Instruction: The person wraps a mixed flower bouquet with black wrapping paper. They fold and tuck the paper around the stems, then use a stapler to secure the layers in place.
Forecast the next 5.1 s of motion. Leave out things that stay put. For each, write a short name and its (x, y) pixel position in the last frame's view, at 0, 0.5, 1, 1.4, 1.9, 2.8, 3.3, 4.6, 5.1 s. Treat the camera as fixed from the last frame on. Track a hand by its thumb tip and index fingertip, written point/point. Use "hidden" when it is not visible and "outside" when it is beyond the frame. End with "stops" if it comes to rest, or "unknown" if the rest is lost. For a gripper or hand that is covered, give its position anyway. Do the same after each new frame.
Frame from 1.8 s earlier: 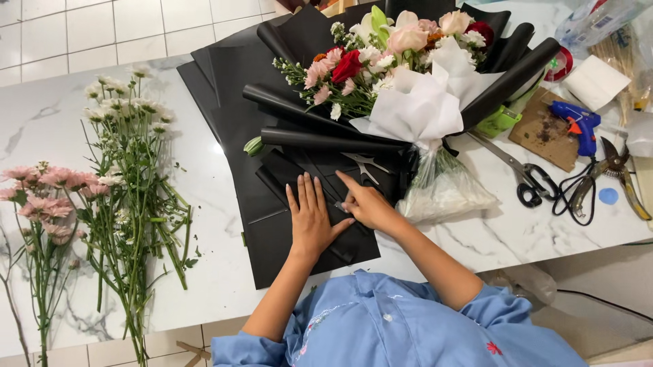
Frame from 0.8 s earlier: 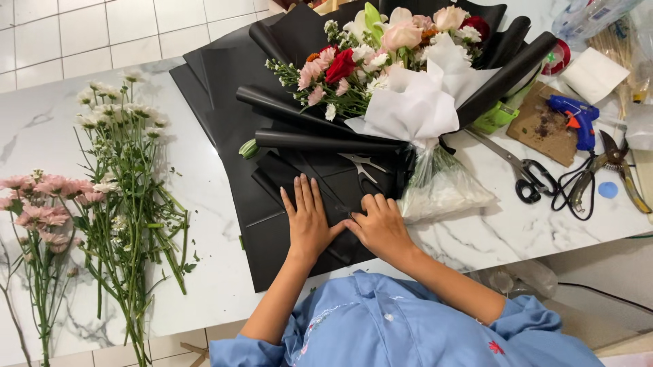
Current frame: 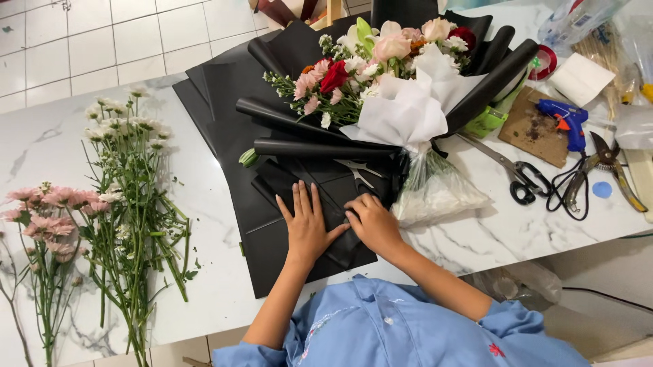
folded black wrapping paper: (308, 211) (314, 210) (307, 210) (294, 206) (297, 204) (330, 169) (329, 159) (334, 141) (335, 138)
mixed flower bouquet: (394, 104) (394, 104) (394, 104) (394, 104) (394, 104) (394, 104) (392, 101) (392, 89) (394, 90)
left hand: (349, 226)/(314, 185) (304, 202)/(299, 176) (318, 222)/(290, 210) (322, 217)/(312, 210) (326, 221)/(319, 212) (361, 191)/(342, 181) (374, 153)/(331, 160) (386, 140)/(332, 147) (395, 151)/(342, 141)
right hand: (348, 213)/(347, 210) (335, 215)/(338, 202) (338, 215)/(340, 215) (349, 210)/(354, 209) (351, 208)/(348, 208) (380, 176)/(378, 162) (391, 167)/(396, 158) (407, 149)/(411, 148) (406, 148)/(408, 146)

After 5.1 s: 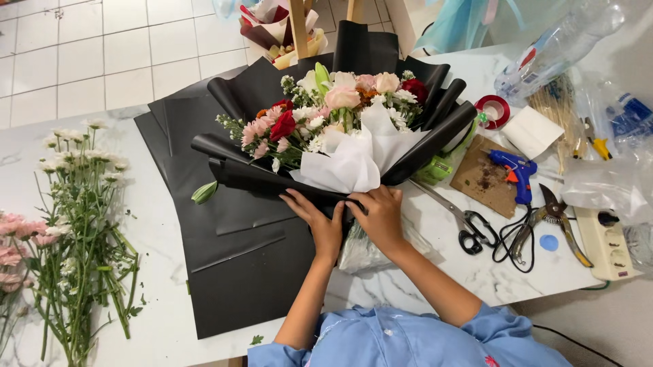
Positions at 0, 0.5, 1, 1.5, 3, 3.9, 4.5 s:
folded black wrapping paper: (281, 186) (285, 190) (284, 192) (299, 172) (303, 163) stops
mixed flower bouquet: (342, 141) (348, 146) (348, 146) (358, 143) stops
left hand: (342, 199)/(289, 188) (342, 203)/(288, 191) (341, 208)/(284, 198) (341, 221)/(333, 214) (354, 217)/(348, 212) (354, 222)/(344, 210) (355, 217)/(344, 208)
right hand: (349, 199)/(350, 198) (352, 202)/(356, 200) (353, 203)/(355, 203) (352, 219)/(354, 214) stops

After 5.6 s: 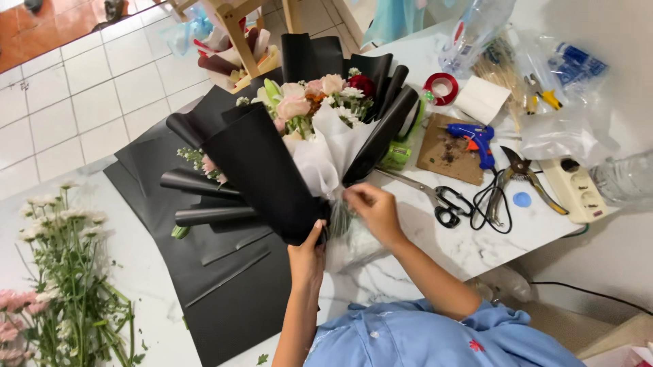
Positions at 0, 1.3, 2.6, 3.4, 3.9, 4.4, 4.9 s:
folded black wrapping paper: (265, 173) (259, 183) (278, 170) (286, 169) (252, 173) (282, 163) (268, 169)
left hand: (323, 223)/(318, 217) (318, 225)/(309, 216) (329, 218)/(321, 214) (324, 225)/(316, 212) (311, 223)/(307, 209) (312, 226)/(305, 213) (319, 224)/(314, 207)
right hand: (346, 192)/(344, 192) (396, 158)/(402, 158) (324, 226)/(318, 226) (323, 221)/(311, 202) (322, 226)/(318, 218) (320, 224)/(318, 218) (316, 229)/(310, 209)

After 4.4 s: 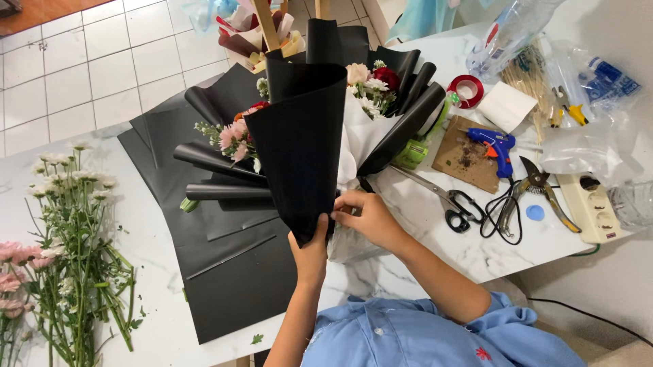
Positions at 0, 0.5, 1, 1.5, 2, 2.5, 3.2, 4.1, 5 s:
folded black wrapping paper: (300, 148) (286, 152) (257, 156) (268, 188) (261, 197) (249, 185) stops
mixed flower bouquet: (342, 135) (342, 135) (342, 135) (342, 135) (301, 138) (307, 138) (302, 136) (318, 138) (308, 144)
left hand: (323, 215)/(316, 202) (331, 213)/(327, 196) (317, 215)/(305, 201) (319, 233)/(331, 246) (327, 193)/(327, 195) (316, 191)/(312, 202) (310, 196)/(311, 201) stops
right hand: (332, 213)/(330, 207) (328, 218)/(324, 197) (319, 210)/(316, 200) (336, 197)/(335, 194) (341, 196)/(353, 182) (337, 213)/(352, 188) (334, 216)/(348, 190) (338, 217)/(351, 189) (407, 156)/(420, 148)

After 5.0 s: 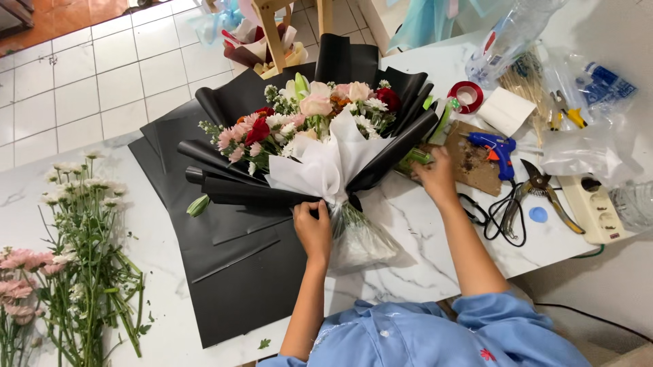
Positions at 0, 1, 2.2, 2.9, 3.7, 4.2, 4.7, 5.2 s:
green tape dispenser: (420, 151) (433, 150) stops
right hand: (412, 159)/(425, 152) (434, 191)/(432, 179) (433, 178)/(436, 179) (361, 227)/(353, 200) (310, 189)/(278, 170) (311, 189)/(288, 162) (331, 200)/(325, 197) (330, 203)/(325, 206)

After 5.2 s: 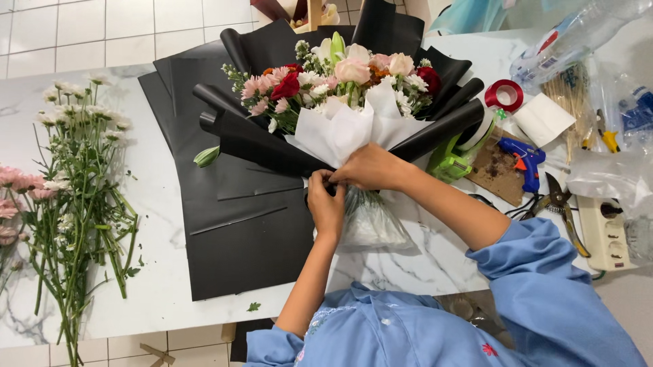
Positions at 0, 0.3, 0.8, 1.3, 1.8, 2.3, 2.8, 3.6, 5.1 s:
right hand: (345, 180)/(340, 182) (346, 181)/(341, 180) (344, 178)/(351, 181) (349, 173)/(353, 182) (358, 175)/(365, 168) (351, 171)/(363, 171) (365, 168)/(375, 171) (373, 166)/(374, 168) (440, 191)/(439, 188)

